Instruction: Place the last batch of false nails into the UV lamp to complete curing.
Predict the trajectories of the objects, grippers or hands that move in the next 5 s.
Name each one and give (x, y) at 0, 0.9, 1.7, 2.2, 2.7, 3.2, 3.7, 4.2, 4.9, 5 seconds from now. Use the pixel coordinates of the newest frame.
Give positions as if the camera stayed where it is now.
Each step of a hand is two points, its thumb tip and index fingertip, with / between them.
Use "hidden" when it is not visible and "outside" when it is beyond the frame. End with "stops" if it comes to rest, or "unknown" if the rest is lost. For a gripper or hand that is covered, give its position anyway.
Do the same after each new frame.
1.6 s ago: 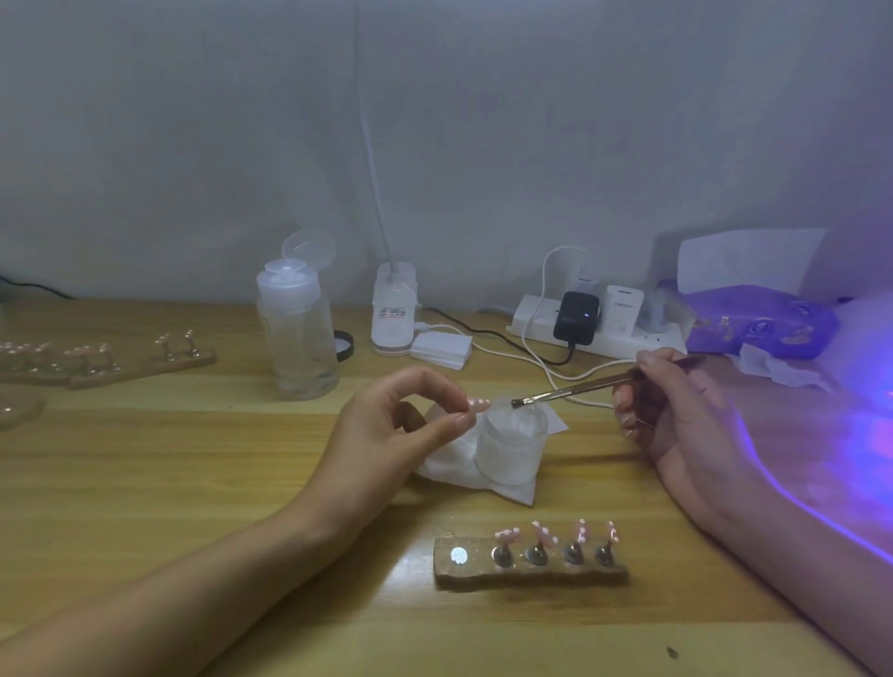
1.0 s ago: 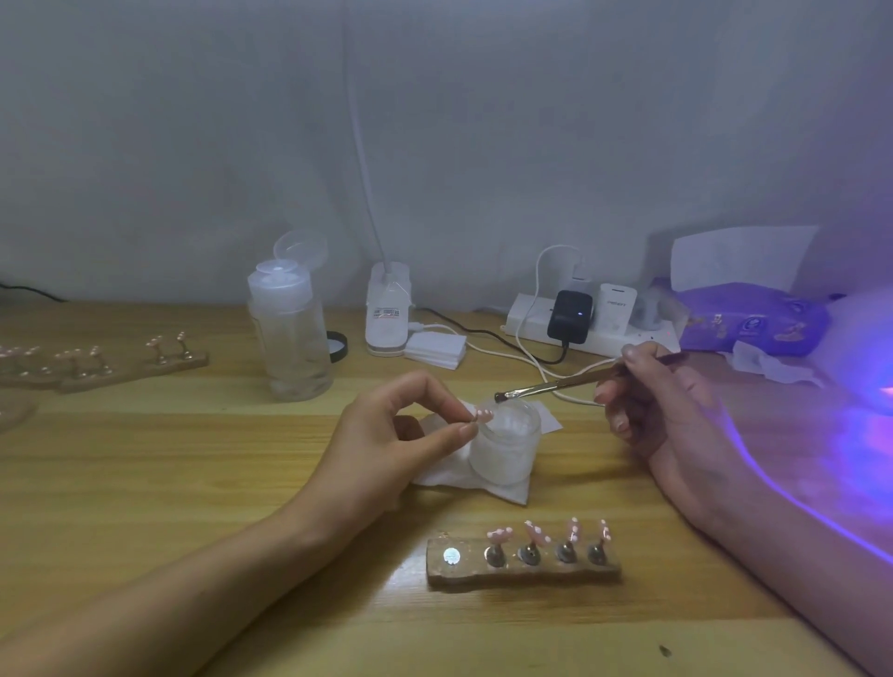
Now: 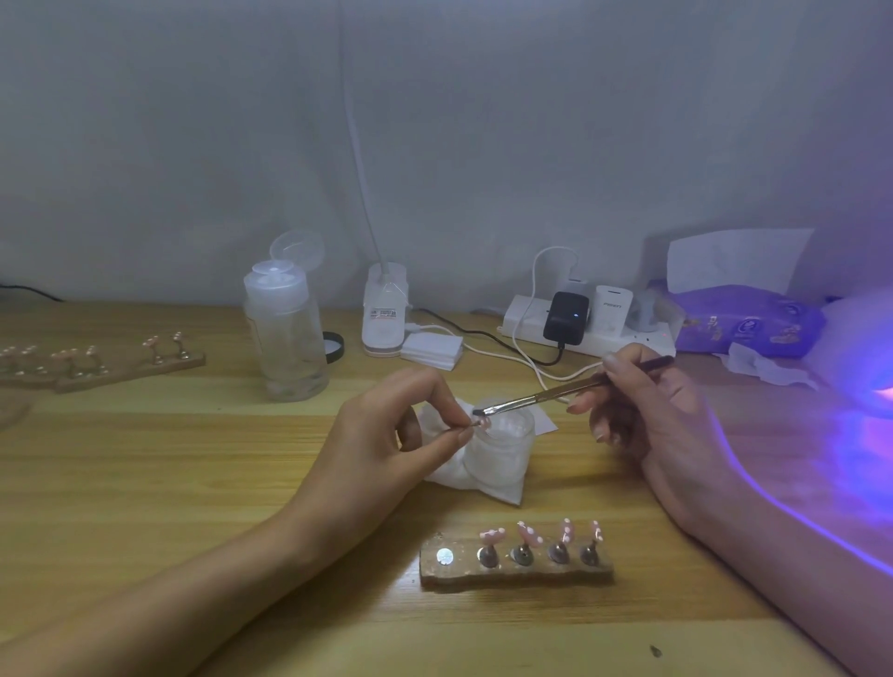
pink false nail on metal stand: (476, 424) (479, 426) (478, 421) (477, 421) (476, 422) (477, 421) (477, 421) (475, 423) (466, 384) (469, 391)
left hand: (467, 436)/(457, 434) (477, 447)/(461, 444) (482, 444)/(465, 443) (483, 442)/(465, 441) (482, 443)/(466, 439) (483, 442)/(468, 438) (483, 442)/(467, 440) (482, 443)/(468, 441) (467, 400)/(460, 400) (476, 402)/(463, 402)
right hand: (609, 352)/(612, 378) (615, 352)/(614, 377) (615, 351)/(616, 378) (611, 353)/(614, 379) (612, 353)/(606, 376) (618, 351)/(616, 375) (614, 355)/(620, 380) (614, 347)/(616, 376) (574, 345)/(577, 374) (564, 354)/(568, 382)

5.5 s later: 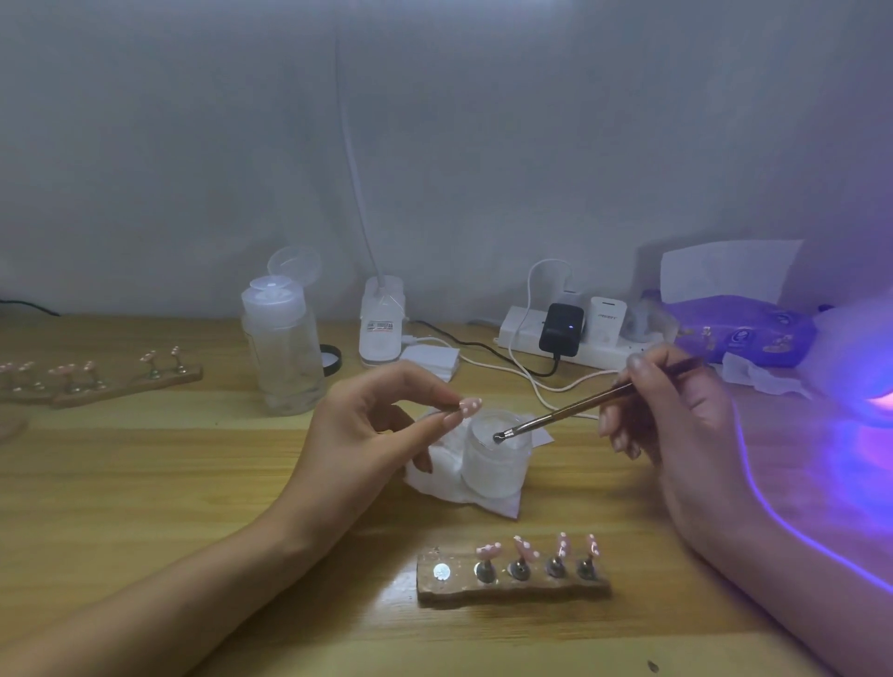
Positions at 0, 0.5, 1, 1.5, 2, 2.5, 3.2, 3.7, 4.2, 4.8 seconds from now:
pink false nail on metal stand: (466, 408) (469, 417) (475, 429) stops
left hand: (468, 419)/(463, 411) (465, 427)/(462, 421) (467, 436)/(467, 429) (467, 440)/(461, 437) (468, 440)/(458, 440) stops
right hand: (629, 351)/(631, 385) (633, 358)/(620, 384) (627, 361)/(625, 389) (616, 367)/(621, 389) stops

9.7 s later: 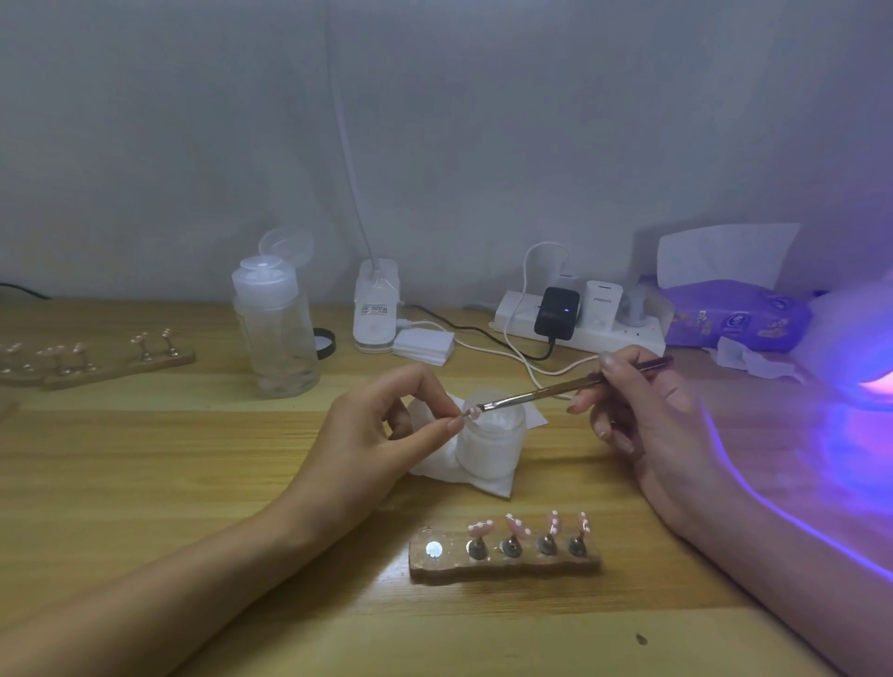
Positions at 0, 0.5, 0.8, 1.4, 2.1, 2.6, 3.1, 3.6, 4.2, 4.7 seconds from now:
thin brown nail brush: (575, 384) (566, 383) (567, 382) (577, 377) (576, 387) (577, 386) (625, 369) (635, 379) (576, 381) (569, 382)
right hand: (605, 350)/(605, 373) (606, 346)/(605, 372) (606, 346)/(607, 373) (612, 342)/(615, 367) (604, 350)/(608, 372) (609, 350)/(609, 377) (653, 323)/(660, 354) (654, 351)/(650, 361) (619, 342)/(609, 372) (608, 342)/(610, 375)

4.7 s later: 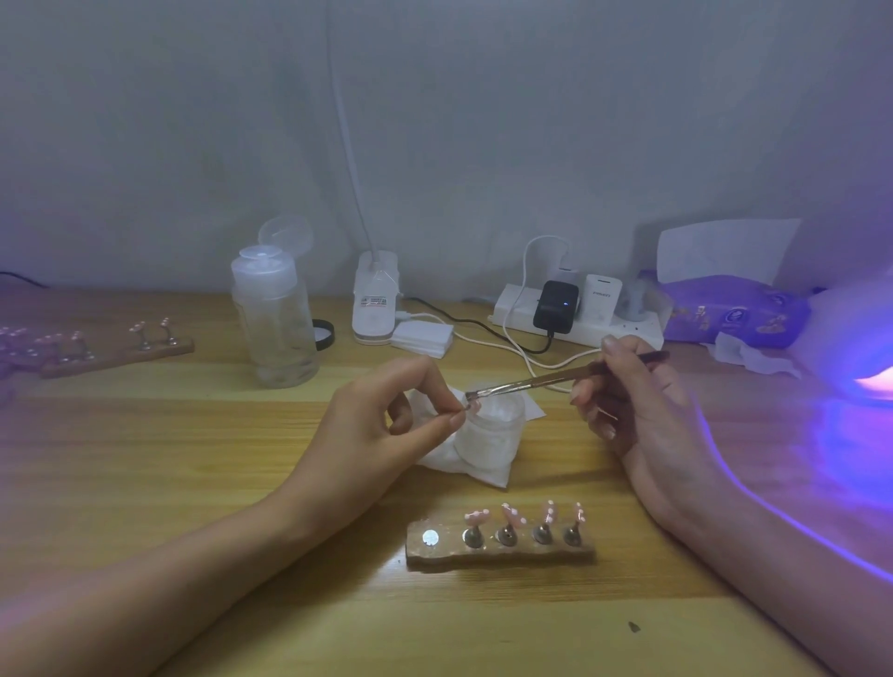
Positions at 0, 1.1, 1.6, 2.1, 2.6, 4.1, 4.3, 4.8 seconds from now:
thin brown nail brush: (567, 374) (577, 380) (568, 379) (582, 375) (575, 383) (568, 380) (587, 376) (566, 377)

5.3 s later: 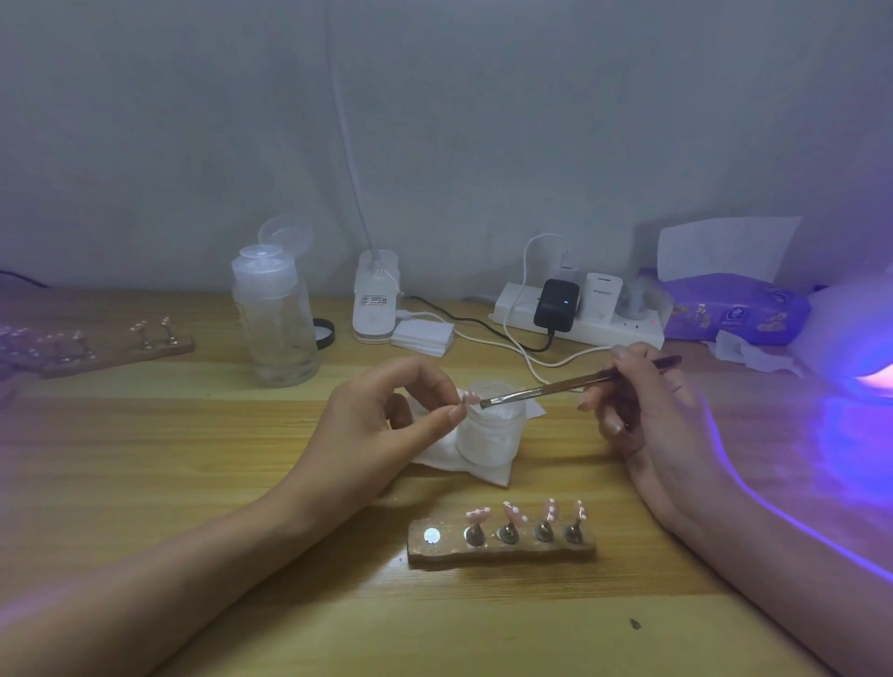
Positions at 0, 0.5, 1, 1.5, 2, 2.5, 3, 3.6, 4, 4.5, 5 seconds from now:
thin brown nail brush: (580, 381) (581, 369) (587, 376) (586, 376) (586, 379) (588, 379) (618, 358) (557, 364) (585, 362) (586, 374) (593, 367)
pink false nail on metal stand: (467, 399) (467, 399) (435, 337) (415, 474) (433, 517) stops
pink false nail on metal stand: (476, 526) (476, 526) (476, 526) (476, 526) (476, 526) (476, 526) (482, 530) (475, 332) (445, 367) (455, 398) (465, 401)
left hand: (464, 414)/(456, 416) (463, 411)/(455, 415) (437, 344)/(428, 345) (435, 490)/(420, 491) (434, 534)/(442, 533) (467, 543)/(462, 520) (491, 538)/(481, 530) (489, 339)/(469, 346) (453, 376)/(449, 377) (459, 401)/(448, 401) (461, 413)/(447, 417)
right hand: (612, 342)/(616, 371) (622, 330)/(615, 364) (621, 340)/(619, 368) (623, 335)/(620, 364) (620, 335)/(616, 365) (621, 337)/(619, 367) (651, 307)/(646, 347) (541, 334)/(558, 365) (600, 321)/(613, 349) (610, 340)/(617, 367) (624, 334)/(626, 358)

